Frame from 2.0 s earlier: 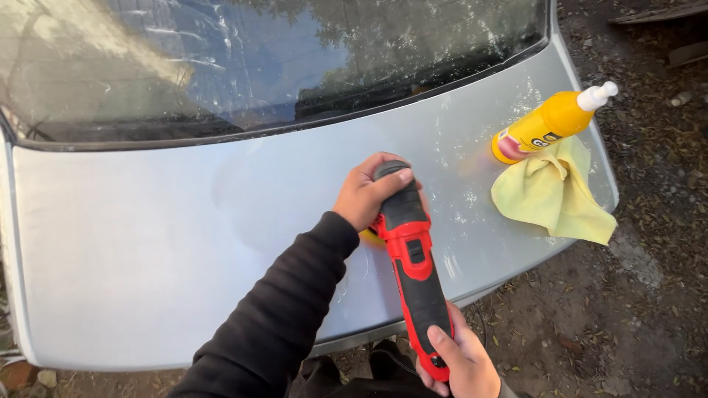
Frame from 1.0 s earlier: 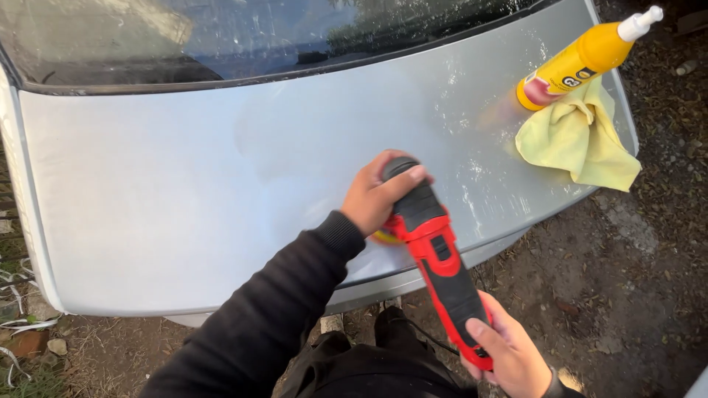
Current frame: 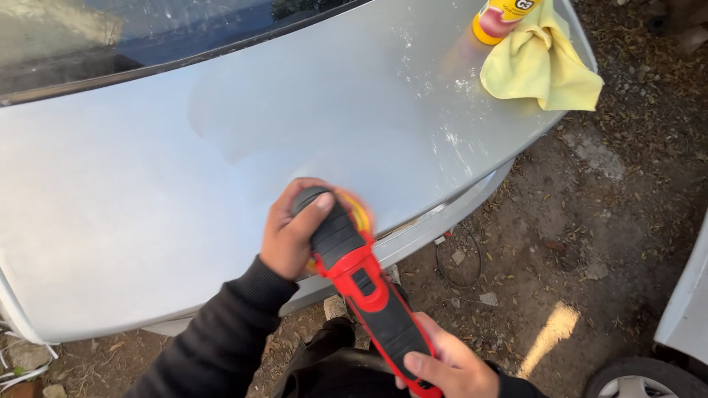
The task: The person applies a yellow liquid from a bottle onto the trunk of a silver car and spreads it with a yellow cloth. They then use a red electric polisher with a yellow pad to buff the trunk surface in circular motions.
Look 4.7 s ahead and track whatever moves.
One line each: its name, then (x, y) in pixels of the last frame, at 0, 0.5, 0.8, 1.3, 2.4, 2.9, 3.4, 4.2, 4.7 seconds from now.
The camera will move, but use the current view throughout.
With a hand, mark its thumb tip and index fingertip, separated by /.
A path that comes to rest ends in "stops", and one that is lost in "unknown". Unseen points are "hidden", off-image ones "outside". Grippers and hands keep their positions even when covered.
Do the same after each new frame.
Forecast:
red and black electric polisher: (366, 286) (474, 231) (372, 280) (361, 265) (284, 192) (404, 107) (292, 176) (303, 209) (293, 193)
left hand: (325, 199)/(332, 192) (468, 143)/(457, 147) (338, 198)/(344, 195) (309, 188)/(317, 183) (219, 115)/(234, 109) (368, 4)/(370, 15) (219, 99)/(230, 97) (220, 135)/(231, 129) (229, 124)/(242, 120)
right hand: (412, 357)/(389, 320) (505, 295)/(477, 292) (419, 345)/(395, 313) (414, 328)/(391, 301) (338, 241)/(321, 228) (431, 169)/(416, 158) (370, 241)/(341, 196) (379, 267)/(372, 243) (354, 266)/(350, 235)

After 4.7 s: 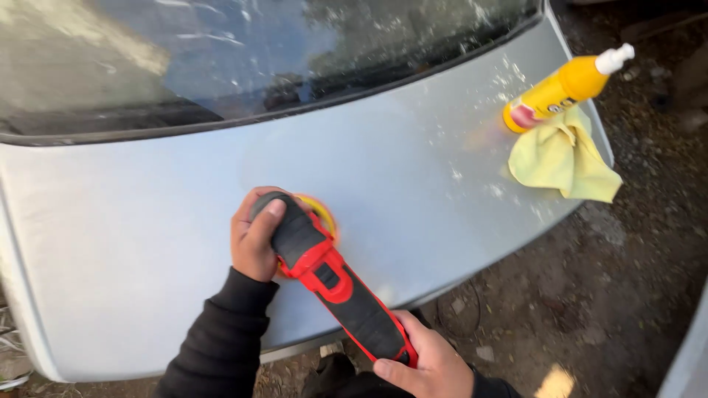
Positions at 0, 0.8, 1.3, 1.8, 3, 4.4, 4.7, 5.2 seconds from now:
red and black electric polisher: (327, 277) (326, 304) (334, 308) (342, 297) (347, 293) (385, 161) (430, 154) (376, 175)
left hand: (276, 208)/(287, 201) (266, 242)/(278, 229) (278, 236)/(291, 223) (286, 225)/(295, 217) (276, 233)/(282, 219) (337, 87)/(344, 84) (396, 75)/(399, 75) (353, 88)/(363, 86)
right hand: (382, 360)/(375, 317) (436, 388)/(445, 392) (507, 388)/outside unknown

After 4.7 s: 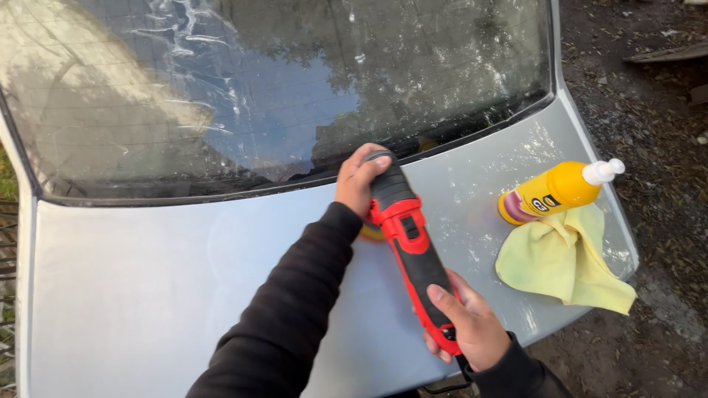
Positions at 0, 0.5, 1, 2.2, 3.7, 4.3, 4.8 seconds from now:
red and black electric polisher: (410, 243) (350, 263) (258, 301) (380, 307) (262, 386) (319, 390) (402, 382)
left hand: (383, 162)/(390, 160) (335, 178)/(348, 173) (227, 221)/(247, 210) (346, 225)/(357, 214) (222, 306)/(245, 287) (273, 314)/(288, 292) (362, 303)/(370, 286)
right hand: (435, 289)/(419, 282) (364, 312)/(356, 301) (272, 353)/(275, 333) (404, 360)/(393, 339) outside outside outside

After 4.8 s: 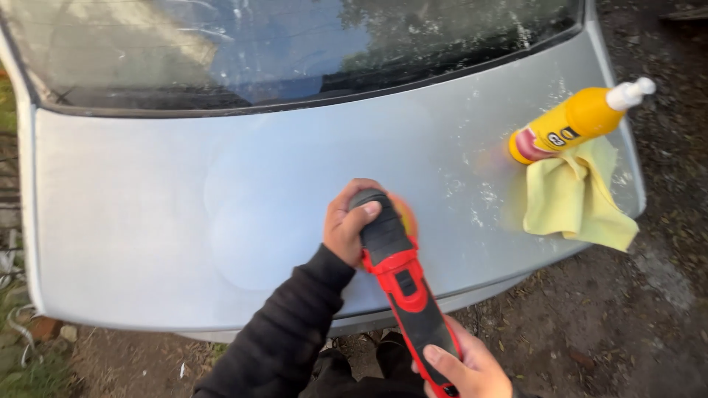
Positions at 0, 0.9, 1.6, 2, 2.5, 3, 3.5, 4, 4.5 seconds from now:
red and black electric polisher: (406, 287) (349, 307) (256, 335) (291, 338) (362, 336) (438, 332) (421, 351) (343, 371) (261, 376)
left hand: (372, 206)/(380, 193) (322, 224)/(337, 213) (211, 261)/(234, 241) (245, 263)/(265, 244) (326, 254)/(340, 237) (417, 241)/(428, 230) (414, 258)/(426, 250) (325, 277)/(343, 265) (226, 292)/(251, 273)
right hand: (432, 350)/(421, 316) (368, 372)/(362, 332) outside/(280, 368) outside/(312, 369) outside/(375, 368) outside/(433, 368) outside/(411, 392) outside outside

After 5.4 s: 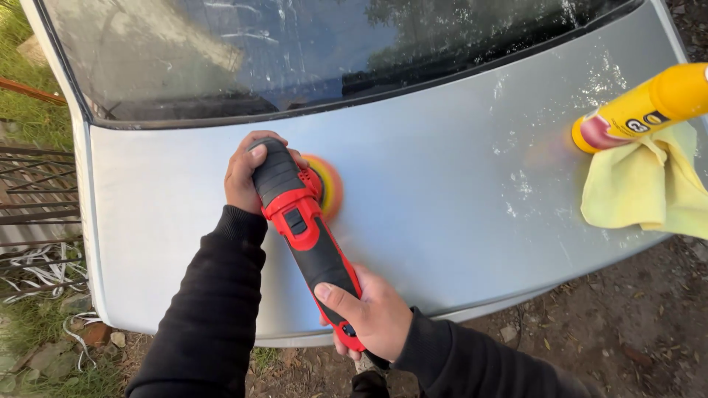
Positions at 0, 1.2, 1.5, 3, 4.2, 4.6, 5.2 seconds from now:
red and black electric polisher: (304, 234) (337, 323) (370, 302) (412, 334) (398, 155) (430, 269) (493, 320)
left hand: (258, 150)/(280, 142) (279, 261)/(298, 240) (305, 244)/(317, 223) (354, 265)/(363, 245) (345, 86)/(361, 78) (371, 200)/(380, 185) (429, 248)/(435, 230)
right hand: (323, 286)/(322, 290) (382, 385)/(368, 361) (421, 363)/(407, 332) (462, 396)/(442, 363) (431, 200)/(425, 213) (475, 326)/(453, 301) (540, 385)/(515, 355)

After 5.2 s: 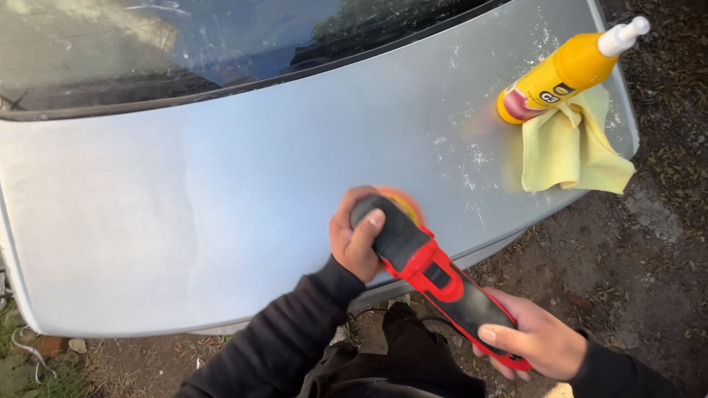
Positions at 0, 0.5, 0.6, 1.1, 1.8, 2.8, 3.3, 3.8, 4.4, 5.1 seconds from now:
red and black electric polisher: (438, 276) (379, 144) (373, 124) (401, 170) (476, 258) (435, 95) (321, 125) (260, 152) (419, 134) (288, 181)
left hand: (373, 213)/(379, 195) (322, 63)/(336, 57) (315, 41)/(330, 36) (354, 79)/(367, 72) (435, 177)/(441, 166) outside (291, 27)/(310, 27) (201, 71)/(225, 62) (385, 42)/(397, 36) (251, 89)/(274, 81)
right hand: (481, 330)/(462, 306) (419, 189)/(406, 193) (410, 168)/(398, 177) (433, 220)/(416, 218) (511, 318)/(484, 288) (445, 130)/(430, 145) (332, 169)/(329, 180) (286, 195)/(292, 200) (439, 187)/(424, 193) (308, 236)/(306, 232)

